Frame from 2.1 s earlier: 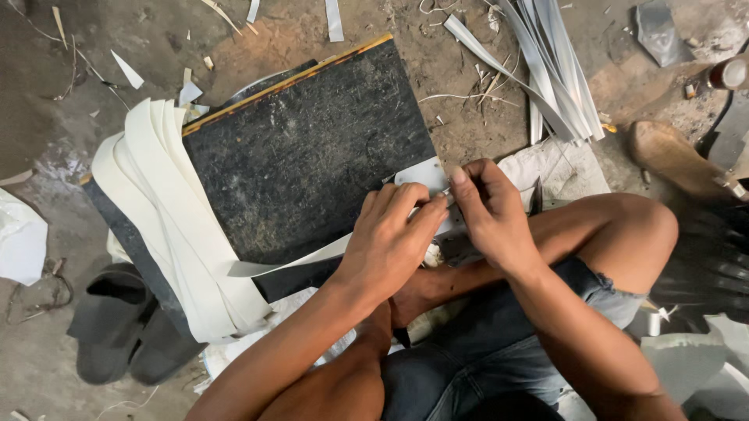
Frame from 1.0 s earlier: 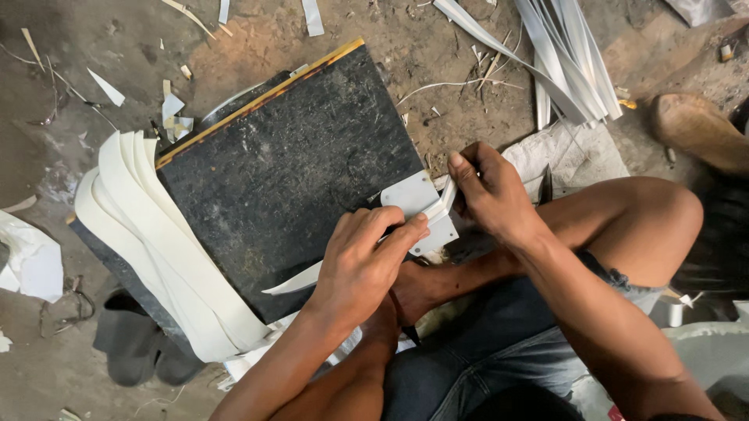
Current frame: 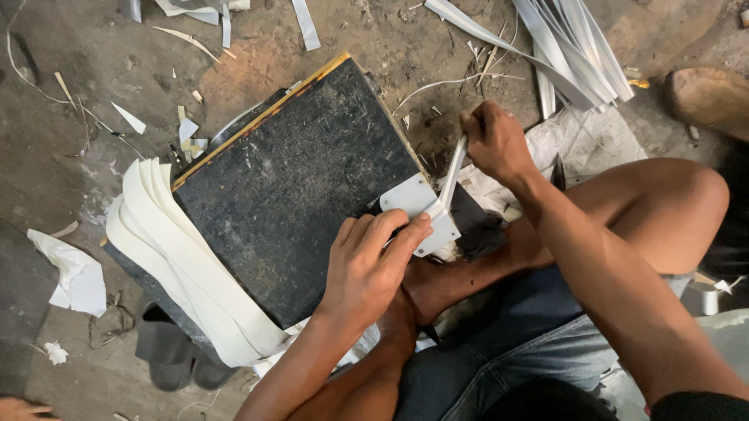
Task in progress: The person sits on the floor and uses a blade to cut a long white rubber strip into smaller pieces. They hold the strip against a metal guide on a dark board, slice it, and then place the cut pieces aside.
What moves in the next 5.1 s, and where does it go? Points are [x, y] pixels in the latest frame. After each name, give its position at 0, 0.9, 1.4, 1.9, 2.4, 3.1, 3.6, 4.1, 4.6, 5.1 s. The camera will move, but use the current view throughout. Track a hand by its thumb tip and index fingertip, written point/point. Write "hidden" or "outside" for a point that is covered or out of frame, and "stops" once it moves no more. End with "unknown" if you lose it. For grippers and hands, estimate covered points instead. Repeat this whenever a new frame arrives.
white rubber strip: [448, 191] [458, 168] [488, 121] hidden hidden hidden hidden hidden hidden hidden
white rubber strip: hidden hidden hidden hidden [211, 284] [262, 319] [287, 307] [304, 298] [293, 339] [422, 233]
left hand: [426, 235]/[425, 215] [438, 225]/[432, 214] [427, 246]/[435, 223] [176, 251]/[120, 248] [174, 255]/[141, 241] [360, 270]/[356, 242] [393, 270]/[386, 248] [383, 273]/[381, 266] [389, 274]/[400, 245] [386, 269]/[401, 240]
right hand: [466, 115]/[474, 128] [499, 80]/[513, 73] [571, 1]/outside outside [608, 124]/[626, 115] [429, 242]/[417, 212] [435, 242]/[420, 231] [492, 226]/[425, 224] [430, 195]/[439, 204] [438, 179]/[448, 187]

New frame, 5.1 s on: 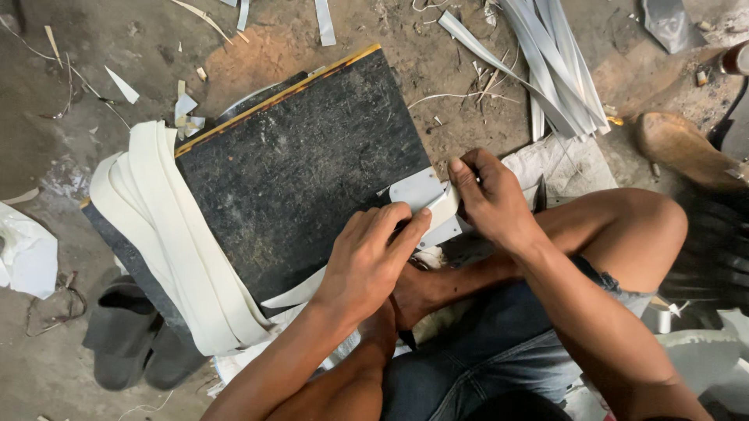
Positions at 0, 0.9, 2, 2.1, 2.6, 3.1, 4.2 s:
white rubber strip: [435, 212] [443, 199] [465, 168] [470, 164] [527, 266] [335, 241] [309, 255]
left hand: [402, 242]/[422, 211] [409, 225]/[430, 202] [445, 218]/[449, 195] [443, 225]/[451, 197] [462, 222]/[497, 208] [367, 265]/[376, 210] [403, 251]/[419, 228]
right hand: [452, 164]/[457, 176] [463, 129]/[468, 148] [512, 95]/[525, 93] [522, 103]/[536, 91] [602, 344]/[630, 305] [464, 227]/[474, 187] [479, 226]/[442, 209]

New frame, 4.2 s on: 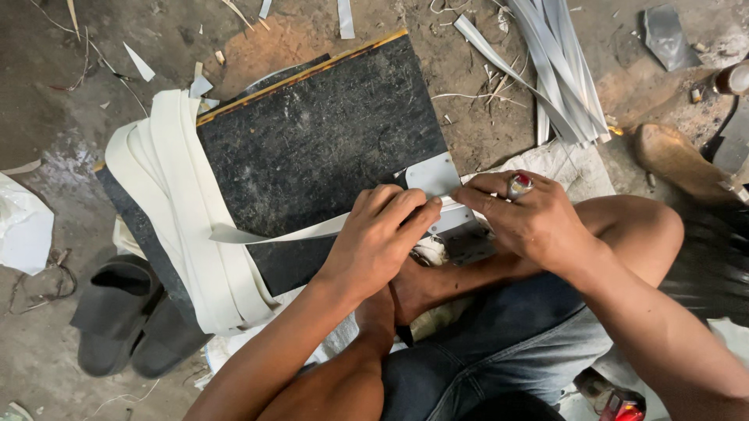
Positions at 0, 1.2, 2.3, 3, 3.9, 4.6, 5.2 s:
white rubber strip: [325, 229] [322, 247] [442, 198] [462, 173] [582, 76] hidden hidden
white rubber strip: hidden hidden hidden hidden hidden [215, 240] [351, 217]
left hand: [419, 230]/[437, 206] [417, 218]/[429, 196] [423, 212]/[436, 190] [440, 205]/[447, 182] [427, 222]/[444, 185] [189, 188]/[155, 172] [444, 224]/[447, 194]
right hand: [491, 211]/[458, 191] [464, 159]/[462, 173] [468, 136]/[468, 153] [495, 125]/[498, 128] [743, 21]/[721, 41] [594, 150]/[608, 146] [463, 210]/[468, 201]

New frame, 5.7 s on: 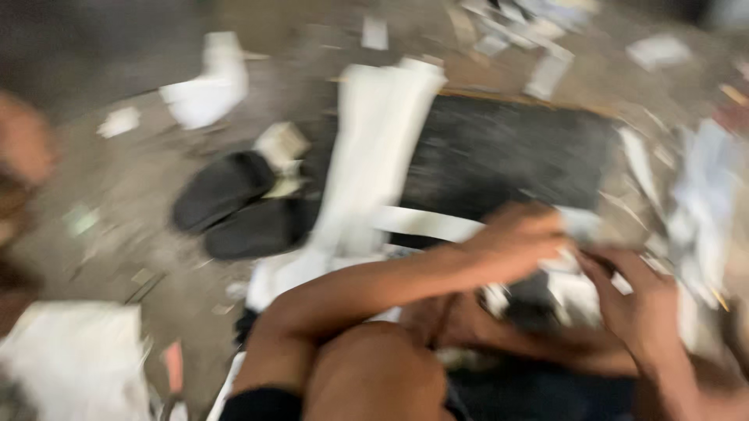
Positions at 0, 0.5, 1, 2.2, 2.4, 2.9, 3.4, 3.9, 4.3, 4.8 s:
white rubber strip: [462, 230] [447, 226] [456, 234] [569, 256] [570, 256] [571, 253] [584, 249] [661, 249] [613, 319] [514, 222]
left hand: [553, 260]/[568, 252] [545, 255]/[566, 249] [548, 257]/[579, 247] [562, 252]/[594, 243] [567, 252]/[595, 244] [576, 256]/[600, 245] [587, 260]/[602, 248] [580, 278]/[606, 262] [648, 250]/[659, 234] [518, 256]/[547, 217]
right hand: [587, 264]/[596, 252] [598, 276]/[588, 253] [613, 258]/[613, 244] [598, 222]/[585, 239] [597, 220]/[586, 236] [595, 222]/[590, 235] [617, 224]/[622, 234] outside outside/[620, 392] [605, 258]/[622, 230]

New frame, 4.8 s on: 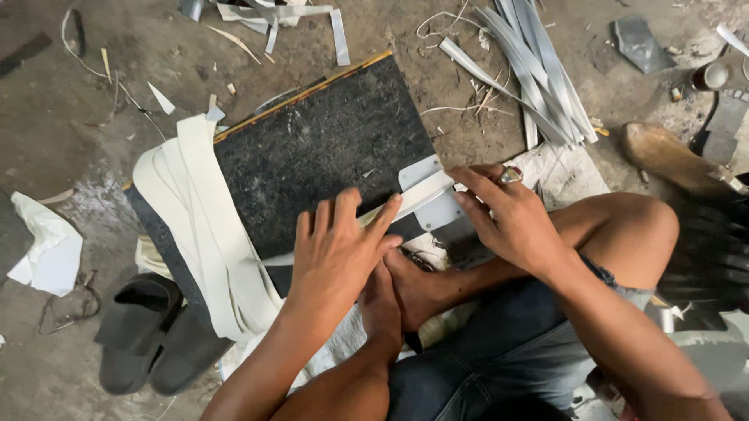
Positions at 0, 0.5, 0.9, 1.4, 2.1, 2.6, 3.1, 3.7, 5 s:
white rubber strip: [372, 218] [329, 242] [329, 236] [339, 251] [335, 247] [438, 196] [447, 190] [460, 170] hidden
left hand: [396, 243]/[394, 196] [429, 224]/[426, 200] [421, 226]/[429, 205] [424, 217]/[434, 193] [421, 219]/[428, 199] [425, 212]/[432, 193] [436, 206]/[437, 189] [442, 203]/[447, 184] [254, 189]/[244, 169]
right hand: [462, 198]/[457, 169] [463, 201]/[450, 180] [475, 207]/[446, 191] [461, 180]/[461, 176] [454, 165]/[458, 179] [453, 154]/[459, 169] [459, 147]/[462, 158] [472, 132]/[482, 135] outside

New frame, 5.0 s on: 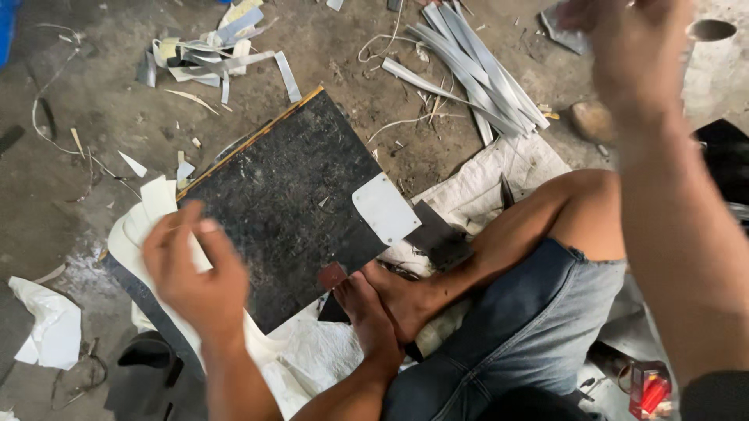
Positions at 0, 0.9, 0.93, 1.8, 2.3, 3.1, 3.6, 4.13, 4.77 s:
white rubber strip: hidden [251, 289] [259, 283] [283, 277] [285, 285] [389, 214] [402, 210] [412, 196] [425, 186]
left hand: [211, 227]/[198, 210] [336, 254]/[330, 218] [341, 255]/[336, 219] [370, 239]/[369, 220] [360, 244]/[372, 223] [370, 229]/[375, 210] [379, 219]/[382, 203] [388, 215]/[388, 199] [401, 223]/[400, 211]
right hand: outside [471, 169]/[469, 157] [460, 176]/[457, 161] [416, 213]/[393, 207] [417, 201]/[400, 175] [402, 174]/[407, 186] [413, 157]/[423, 164] [431, 145]/[439, 155] [460, 128]/[471, 118]

